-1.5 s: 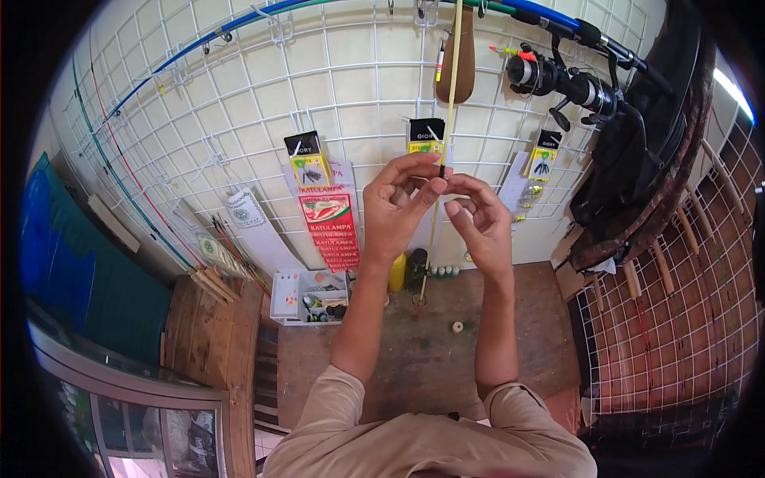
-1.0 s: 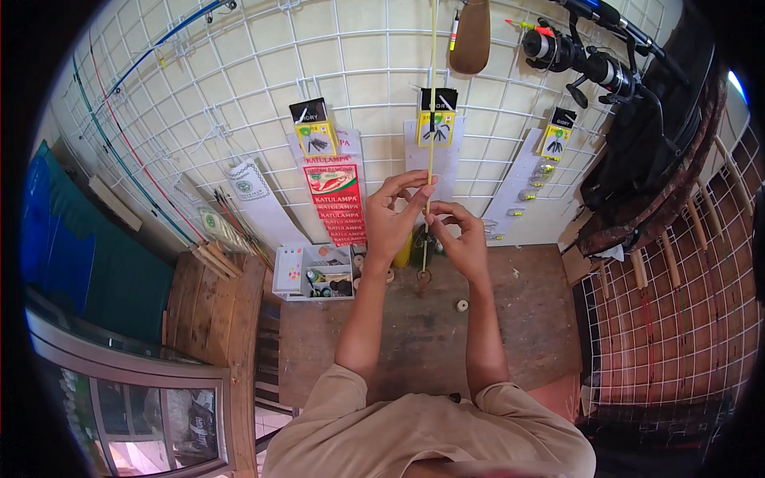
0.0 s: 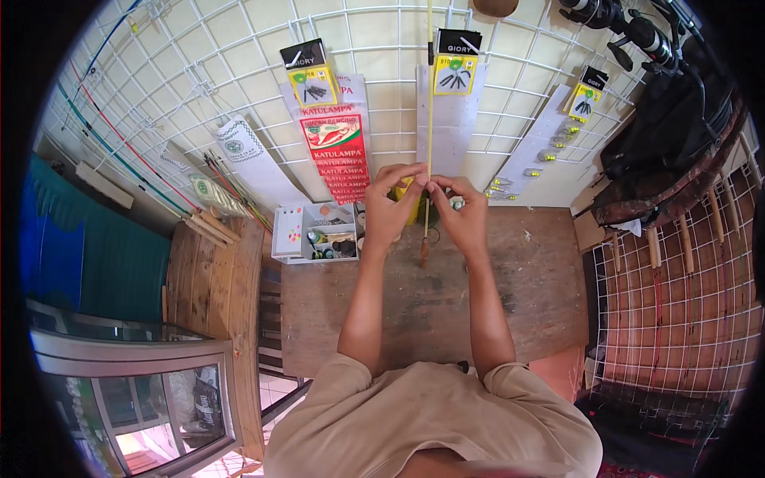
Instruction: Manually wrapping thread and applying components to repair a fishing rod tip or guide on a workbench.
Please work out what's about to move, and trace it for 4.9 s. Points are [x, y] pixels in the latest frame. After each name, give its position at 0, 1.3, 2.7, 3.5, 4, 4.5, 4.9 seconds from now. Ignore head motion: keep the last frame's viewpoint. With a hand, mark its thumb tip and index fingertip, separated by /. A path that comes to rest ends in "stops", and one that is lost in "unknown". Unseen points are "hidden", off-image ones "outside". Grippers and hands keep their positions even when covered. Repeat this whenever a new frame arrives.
thin pale yellow fishing rod with wooden handle: [430, 55] [381, 51] [430, 56] [461, 53] [454, 54] [452, 59] [429, 60]
left hand: [422, 178]/[420, 165] [403, 177]/[401, 158] [427, 184]/[430, 161] [436, 148]/[435, 133] [453, 147]/[453, 136] [456, 150]/[444, 126] [440, 154]/[436, 143]
right hand: [432, 186]/[433, 176] [415, 195]/[424, 160] [425, 196]/[432, 194] [456, 188]/[447, 187] [455, 188]/[453, 178] [460, 163]/[466, 137] [486, 171]/[486, 165]

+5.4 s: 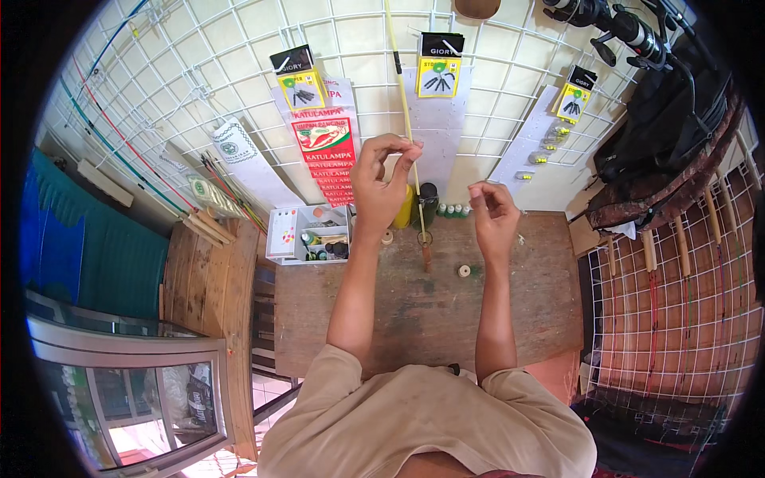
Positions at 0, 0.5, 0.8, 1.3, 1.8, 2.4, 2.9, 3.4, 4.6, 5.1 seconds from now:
thin pale yellow fishing rod with wooden handle: [398, 63] [411, 67] [402, 67] [409, 67] [407, 71] [415, 71] [418, 73] [418, 78] [434, 121] [440, 123]
left hand: [417, 154]/[406, 145] [423, 160]/[408, 145] [420, 158]/[405, 145] [424, 159]/[406, 145] [424, 163]/[408, 148] [424, 164]/[415, 151] [428, 165]/[415, 151] [427, 153]/[403, 127] [429, 145]/[421, 112] [428, 148]/[428, 114]
right hand: [470, 192]/[469, 187] [434, 170]/[440, 148] [453, 167]/[454, 160] [439, 171]/[459, 138] [445, 168]/[446, 150] [442, 172]/[453, 139] [445, 165]/[442, 151] [450, 155]/[453, 145] [450, 143]/[451, 133] [449, 141]/[452, 130]

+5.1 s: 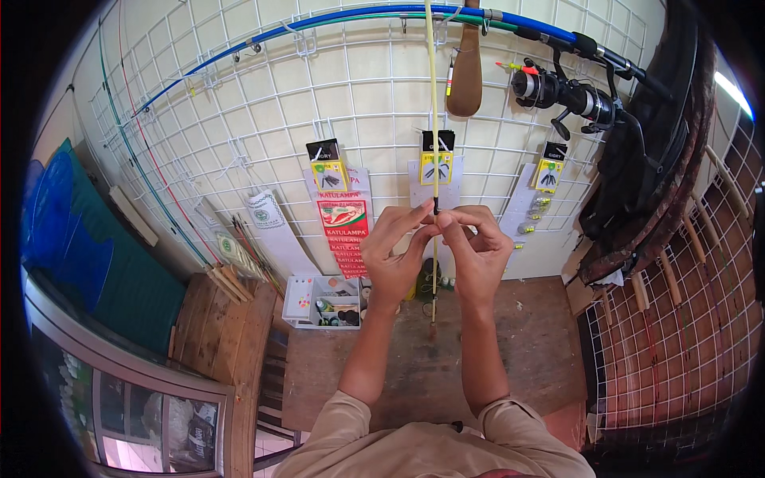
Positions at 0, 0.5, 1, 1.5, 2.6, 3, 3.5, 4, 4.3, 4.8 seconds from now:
thin pale yellow fishing rod with wooden handle: [436, 206] [436, 198] [433, 190] [427, 192] [443, 241] [450, 278] [416, 310] [371, 317] [353, 319] [336, 327]
left hand: [428, 226]/[427, 199] [432, 215]/[426, 196] [428, 200]/[422, 192] [419, 193]/[412, 186] [439, 238]/[432, 230] [444, 275]/[438, 270] [407, 313]/[404, 308] [373, 323]/[371, 318] [344, 320]/[342, 317] [331, 327]/[330, 323]
right hand: [443, 220]/[445, 211] [441, 213]/[446, 199] [438, 208]/[444, 193] [428, 216]/[436, 197] [454, 260]/[446, 245] [470, 291]/[460, 279] [441, 320]/[436, 310] [380, 324]/[380, 314] [371, 327]/[371, 320] [342, 330]/[340, 323]

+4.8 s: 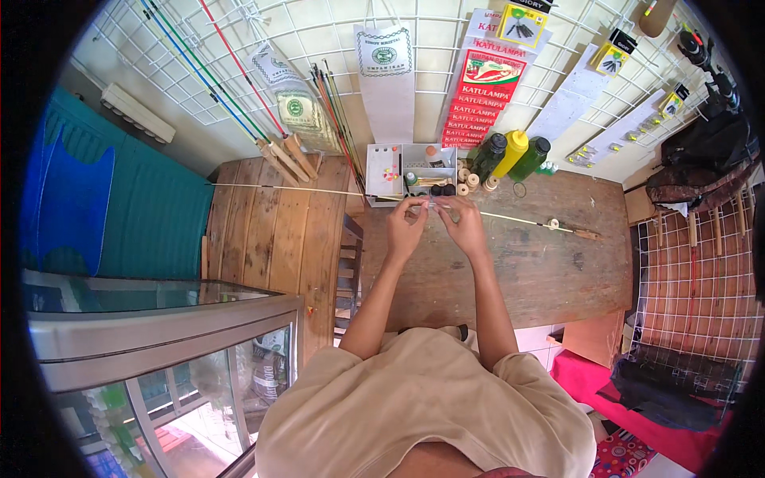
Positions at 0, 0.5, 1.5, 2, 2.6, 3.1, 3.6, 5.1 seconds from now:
thin pale yellow fishing rod with wooden handle: [432, 206] [429, 209] [407, 213] [410, 223] stops
left hand: [425, 206]/[424, 201] [422, 208]/[419, 204] [389, 217]/[388, 206] [394, 225]/[400, 220] [397, 224]/[402, 221] [398, 224]/[403, 222] [402, 223]/[403, 221] [406, 224]/[408, 220]
right hand: [440, 209]/[438, 201] [435, 212]/[433, 207] [447, 217]/[447, 215] [423, 224]/[422, 222] stops

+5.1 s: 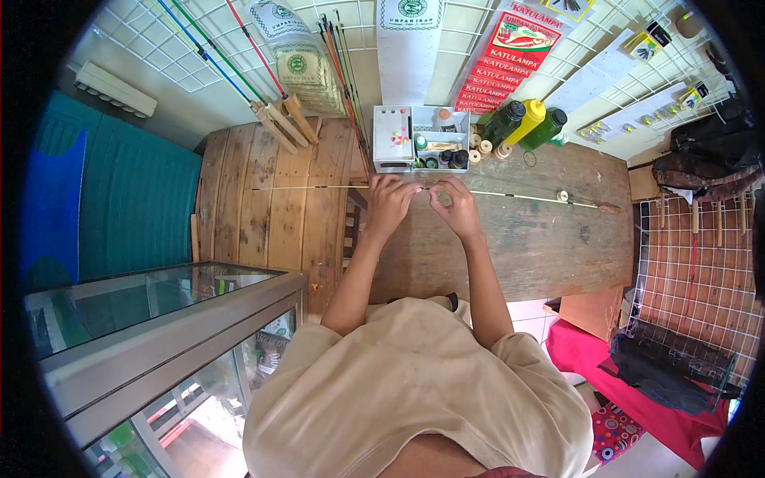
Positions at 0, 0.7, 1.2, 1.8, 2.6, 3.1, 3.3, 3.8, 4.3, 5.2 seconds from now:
thin pale yellow fishing rod with wooden handle: [426, 189] [426, 188] [428, 191] [430, 190] [437, 193] [455, 194] [455, 196] [459, 195] [462, 195] [467, 192]
left hand: [415, 191]/[418, 186] [417, 190]/[419, 186] [416, 194]/[418, 187] [395, 188]/[396, 185] [389, 194]/[390, 188] [401, 194]/[401, 189] [398, 195]/[397, 190] [388, 197]/[389, 193] [399, 195]/[400, 191] [385, 190]/[383, 184]
right hand: [432, 196]/[436, 189] [431, 195]/[433, 187] [433, 197]/[431, 186] [444, 193]/[443, 189] [449, 195]/[448, 193] [421, 198]/[418, 186] [414, 199]/[414, 192] [414, 199]/[415, 194] [407, 194]/[406, 187] [405, 191]/[403, 187]

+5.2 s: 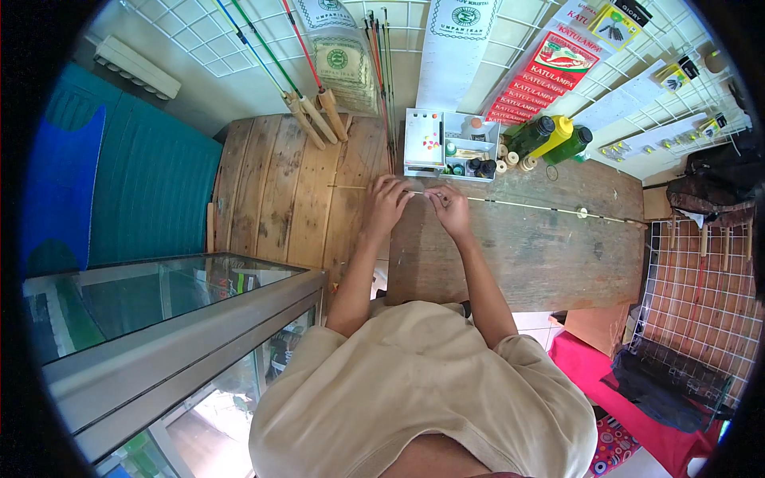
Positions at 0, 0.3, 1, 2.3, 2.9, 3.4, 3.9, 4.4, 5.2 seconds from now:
right hand: [429, 195]/[428, 191] [428, 194]/[427, 191] [415, 194]/[414, 188] [414, 195]/[411, 191] [412, 197]/[410, 191] [412, 197]/[411, 192] [411, 196]/[411, 190] [411, 194]/[411, 191] [418, 195]/[417, 192]

